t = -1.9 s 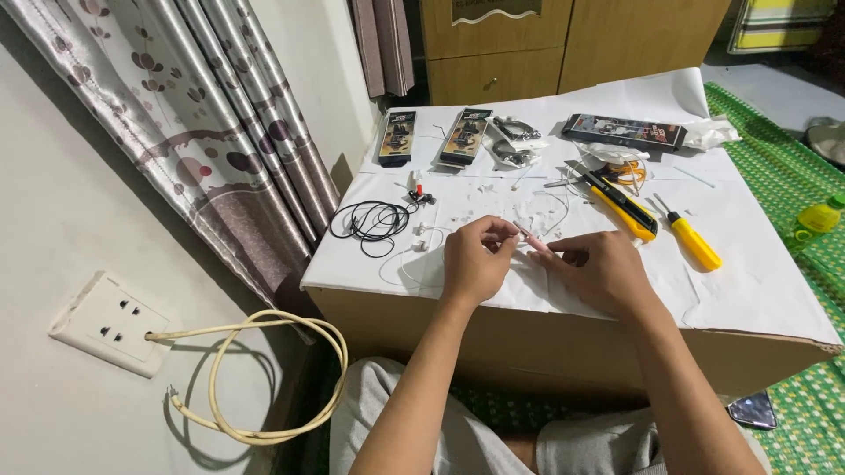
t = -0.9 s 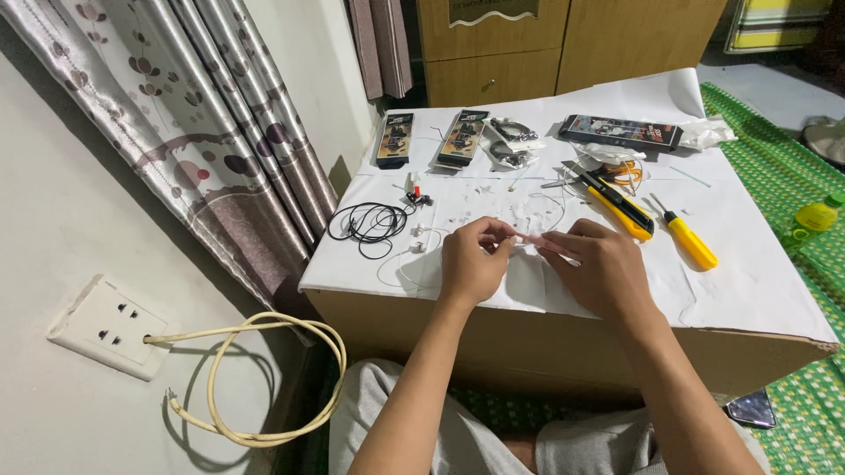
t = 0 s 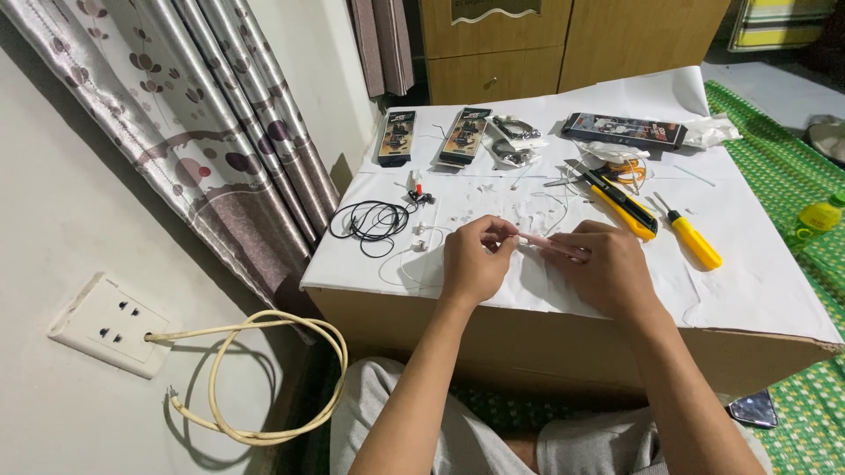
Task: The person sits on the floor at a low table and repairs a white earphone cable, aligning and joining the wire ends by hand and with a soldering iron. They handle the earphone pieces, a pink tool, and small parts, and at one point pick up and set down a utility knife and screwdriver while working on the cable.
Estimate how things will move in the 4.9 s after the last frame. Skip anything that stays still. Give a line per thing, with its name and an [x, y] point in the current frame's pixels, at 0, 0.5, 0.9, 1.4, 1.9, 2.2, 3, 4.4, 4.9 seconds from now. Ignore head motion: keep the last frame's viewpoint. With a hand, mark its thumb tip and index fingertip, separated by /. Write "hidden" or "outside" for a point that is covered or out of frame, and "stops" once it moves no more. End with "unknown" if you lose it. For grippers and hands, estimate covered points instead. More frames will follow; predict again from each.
small pink tool: [539, 241] [542, 235] [542, 233] [547, 229] [540, 235] [549, 229] [557, 238] [564, 220] [565, 222]
left hand: [513, 242]/[516, 236] [512, 242]/[516, 235] [513, 243]/[515, 235] [511, 243]/[515, 237] [510, 243]/[514, 234] [512, 240]/[510, 226] [512, 239]/[505, 217] [511, 239]/[508, 223] [511, 239]/[510, 225]
right hand: [553, 253]/[553, 242] [551, 244]/[554, 245] [555, 250]/[554, 246] [556, 243]/[555, 240] [554, 244]/[551, 233] [562, 242]/[556, 231] [580, 237]/[571, 224] [573, 229]/[580, 219] [569, 230]/[578, 224]

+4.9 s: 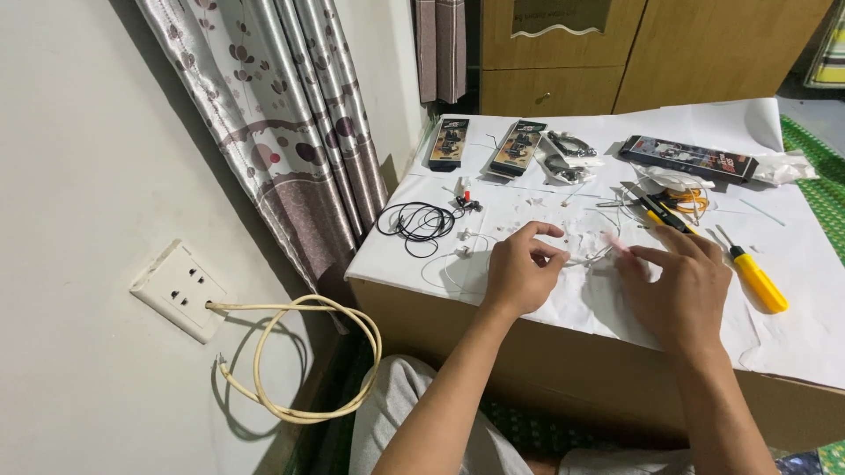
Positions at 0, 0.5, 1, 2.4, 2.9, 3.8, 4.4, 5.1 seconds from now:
small pink tool: [618, 247] [597, 247] [586, 263] [588, 266] stops
left hand: [561, 258]/[561, 243] [561, 258]/[562, 244] [556, 259]/[554, 265] [561, 264]/[563, 252] stops
right hand: [621, 256]/[632, 251] [607, 265]/[612, 253] [604, 276]/[601, 265] [604, 276]/[606, 266] stops

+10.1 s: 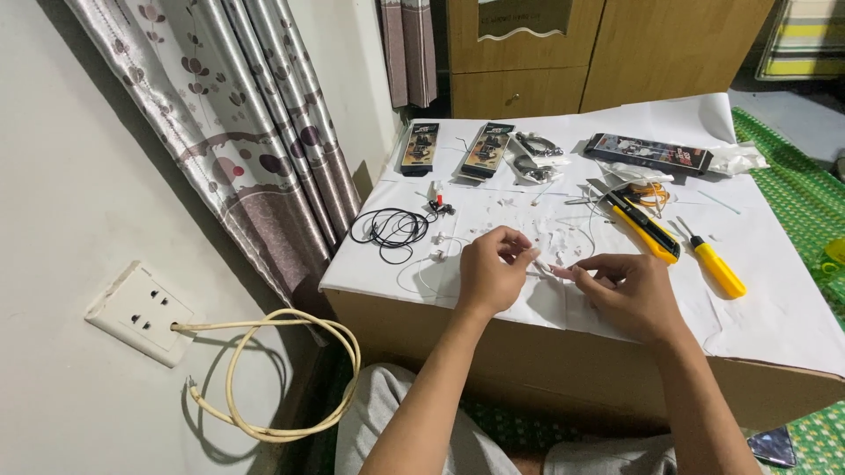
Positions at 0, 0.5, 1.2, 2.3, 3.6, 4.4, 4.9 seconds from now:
small pink tool: [562, 273] [564, 272] [577, 252] [560, 258] stops
white earphone cable: [539, 265] [529, 251] [546, 259] [539, 255] [536, 262] stops
left hand: [534, 256]/[529, 249] [488, 226]/[488, 227] [547, 259]/[544, 254] [535, 257]/[532, 260] [535, 257]/[541, 249] [534, 262]/[522, 216] [538, 264]/[513, 208]
right hand: [576, 272]/[578, 271] [580, 273]/[581, 269] [602, 250]/[593, 252] [581, 272]/[576, 265] stops

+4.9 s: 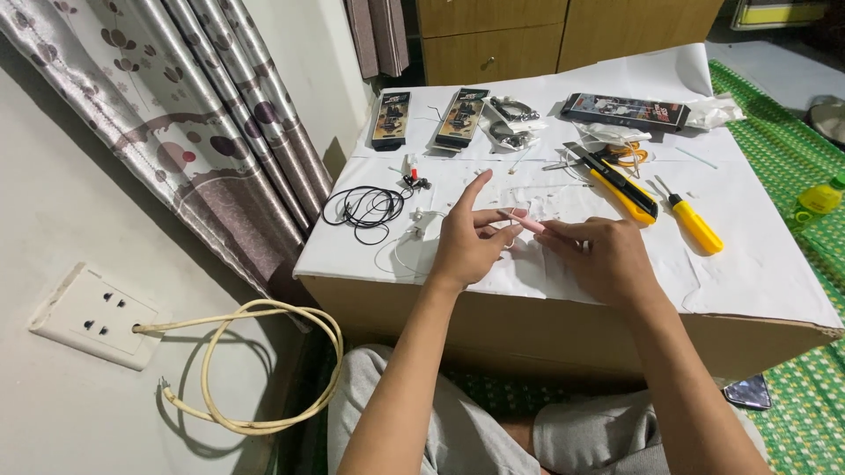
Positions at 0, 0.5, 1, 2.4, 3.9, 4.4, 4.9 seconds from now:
small pink tool: [532, 224] [538, 215] [539, 210] [534, 221] [538, 221] [559, 214] [561, 165]
white earphone cable: [511, 230] [513, 227] [509, 223] [507, 219] [528, 249] [538, 254] [538, 196]
left hand: [515, 230]/[487, 173] [512, 234]/[482, 170] [503, 238]/[474, 181] [496, 240]/[473, 174] [541, 238]/[511, 205] [533, 253]/[518, 233] [549, 203]/[530, 176]
right hand: [556, 241]/[548, 226] [558, 234]/[554, 220] [555, 228]/[554, 212] [549, 237]/[550, 223] [553, 237]/[548, 227] [564, 218]/[559, 252] [576, 169]/[575, 231]

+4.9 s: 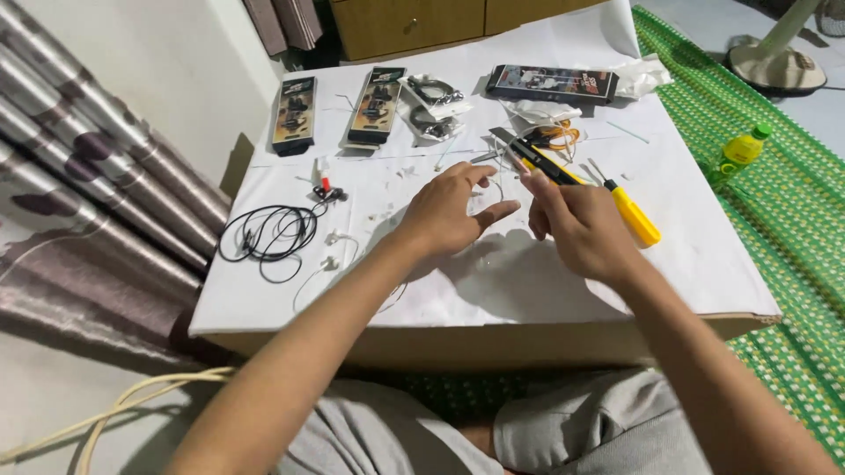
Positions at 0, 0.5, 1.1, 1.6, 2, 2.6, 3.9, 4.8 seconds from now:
small pink tool: [523, 168] [505, 147] [513, 167] [514, 169] [514, 172] [512, 175] [508, 178] [516, 173]
white earphone cable: [499, 203] [505, 190] [510, 212] [502, 213] [496, 211] [495, 217] [496, 220] [497, 231]
left hand: [512, 208]/[489, 174] [501, 199]/[500, 205] [496, 180]/[491, 144] [500, 174]/[497, 161] [500, 172]/[496, 162] [503, 173]/[502, 167] [510, 174]/[493, 179] [505, 170]/[507, 169]
right hand: [539, 173]/[541, 240] [510, 149]/[542, 184] [515, 174]/[522, 181] [515, 177]/[510, 176] [514, 181]/[513, 183] [512, 182]/[514, 190] [513, 184]/[517, 188] [519, 175]/[521, 196]

